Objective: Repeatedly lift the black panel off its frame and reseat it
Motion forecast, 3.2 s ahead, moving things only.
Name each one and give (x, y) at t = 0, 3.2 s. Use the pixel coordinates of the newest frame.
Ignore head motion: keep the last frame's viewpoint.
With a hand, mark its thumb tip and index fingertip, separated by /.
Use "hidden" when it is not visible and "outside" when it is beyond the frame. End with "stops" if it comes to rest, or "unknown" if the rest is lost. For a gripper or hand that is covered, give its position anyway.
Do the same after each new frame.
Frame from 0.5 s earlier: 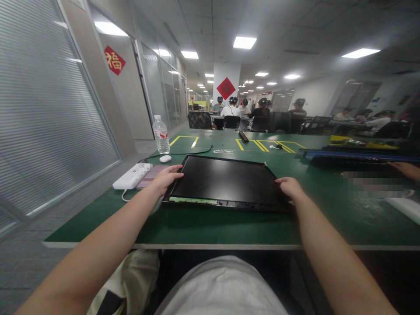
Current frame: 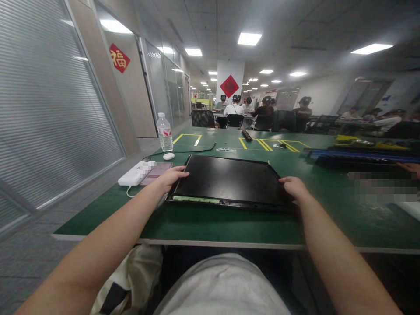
flat black rectangular panel: (228, 179) (304, 165)
left hand: (191, 175)/(192, 168) (182, 175)/(187, 166)
right hand: (284, 187)/(277, 182) (319, 171)/(326, 171)

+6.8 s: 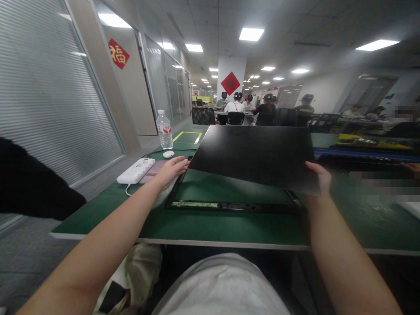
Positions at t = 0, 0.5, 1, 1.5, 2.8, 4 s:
flat black rectangular panel: (255, 155) (239, 148) (237, 153) (234, 164) (234, 170) (233, 170)
left hand: (189, 162)/(186, 159) (186, 162)/(181, 155) (192, 169)/(187, 162) (192, 176)/(189, 162) (195, 181)/(189, 170) (194, 182)/(189, 168)
right hand: (304, 164)/(301, 158) (286, 166)/(287, 159) (284, 168)/(287, 162) (281, 173)/(281, 167) (278, 176)/(278, 173) (277, 177)/(276, 174)

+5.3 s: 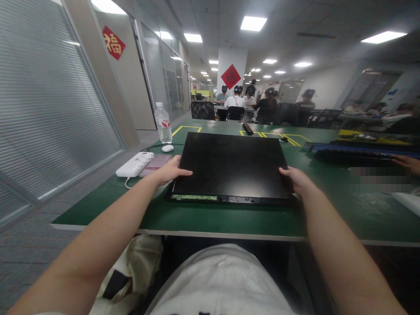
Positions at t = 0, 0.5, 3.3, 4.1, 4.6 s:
flat black rectangular panel: (233, 164) (233, 163) (229, 169) stops
right hand: (276, 171)/(276, 169) (275, 171)/(276, 169) (285, 168)/(287, 169) (282, 170)/(282, 169) (282, 170)/(282, 170)

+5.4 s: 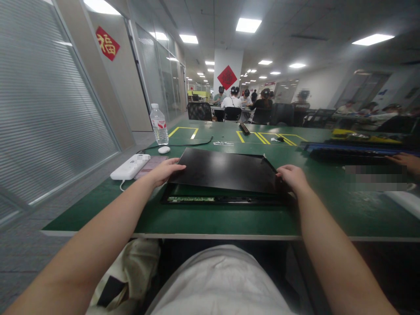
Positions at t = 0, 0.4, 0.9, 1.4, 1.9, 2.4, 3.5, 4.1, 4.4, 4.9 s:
left hand: (189, 169)/(186, 162) (188, 171)/(185, 162) (188, 167)/(187, 160) (188, 168)/(186, 161) (189, 170)/(184, 162) (188, 164)/(184, 160) (187, 177)/(182, 170) (188, 176)/(183, 171) (186, 180)/(186, 166) (183, 194)/(189, 179)
right hand: (277, 171)/(277, 172) (278, 172)/(276, 172) (279, 173)/(276, 173) (279, 175)/(276, 174) (279, 175)/(276, 174) (279, 174)/(276, 174) (278, 174)/(276, 174) (278, 175)/(276, 174) (279, 175)/(276, 174) (270, 176)/(265, 170)

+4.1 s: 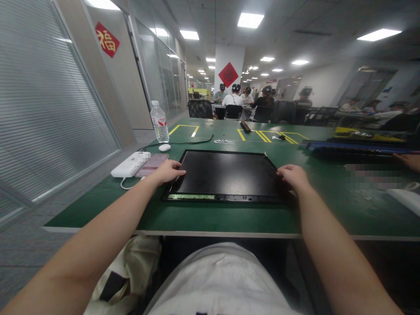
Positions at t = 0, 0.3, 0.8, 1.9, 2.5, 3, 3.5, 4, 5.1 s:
left hand: (189, 174)/(184, 168) (187, 178)/(187, 164) (184, 192)/(190, 177) (187, 188)/(191, 177) (177, 173)/(184, 169) (176, 174)/(184, 169) (178, 172)/(186, 166) (180, 169)/(185, 156) (188, 166)/(187, 158)
right hand: (279, 173)/(277, 172) (280, 173)/(277, 173) (271, 174)/(266, 168) (273, 173)/(268, 169) (280, 179)/(273, 175) stops

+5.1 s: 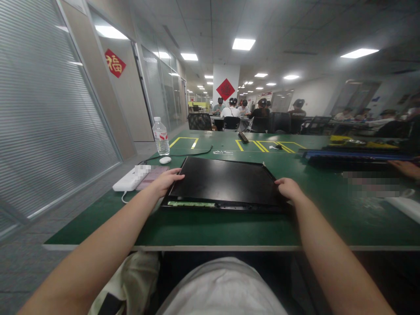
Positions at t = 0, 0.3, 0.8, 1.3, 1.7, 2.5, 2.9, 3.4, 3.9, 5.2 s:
flat black rectangular panel: (224, 180) (224, 180) (224, 180) (224, 180) (224, 178) (226, 171) (232, 165) (244, 168) (279, 162) (288, 167)
left hand: (187, 179)/(187, 170) (187, 178)/(187, 169) (187, 179)/(186, 171) (188, 178)/(187, 170) (188, 172)/(188, 165) (186, 170)/(186, 155) (180, 167)/(184, 156) (185, 170)/(184, 165) (184, 184)/(186, 179) (185, 187)/(188, 182)
right hand: (280, 189)/(273, 184) (280, 190)/(272, 184) (279, 189)/(272, 184) (277, 188)/(272, 185) (276, 187)/(274, 179) (275, 175)/(274, 177) (287, 164)/(279, 164) (291, 168)/(292, 165) (303, 168)/(309, 170) (298, 175)/(305, 175)

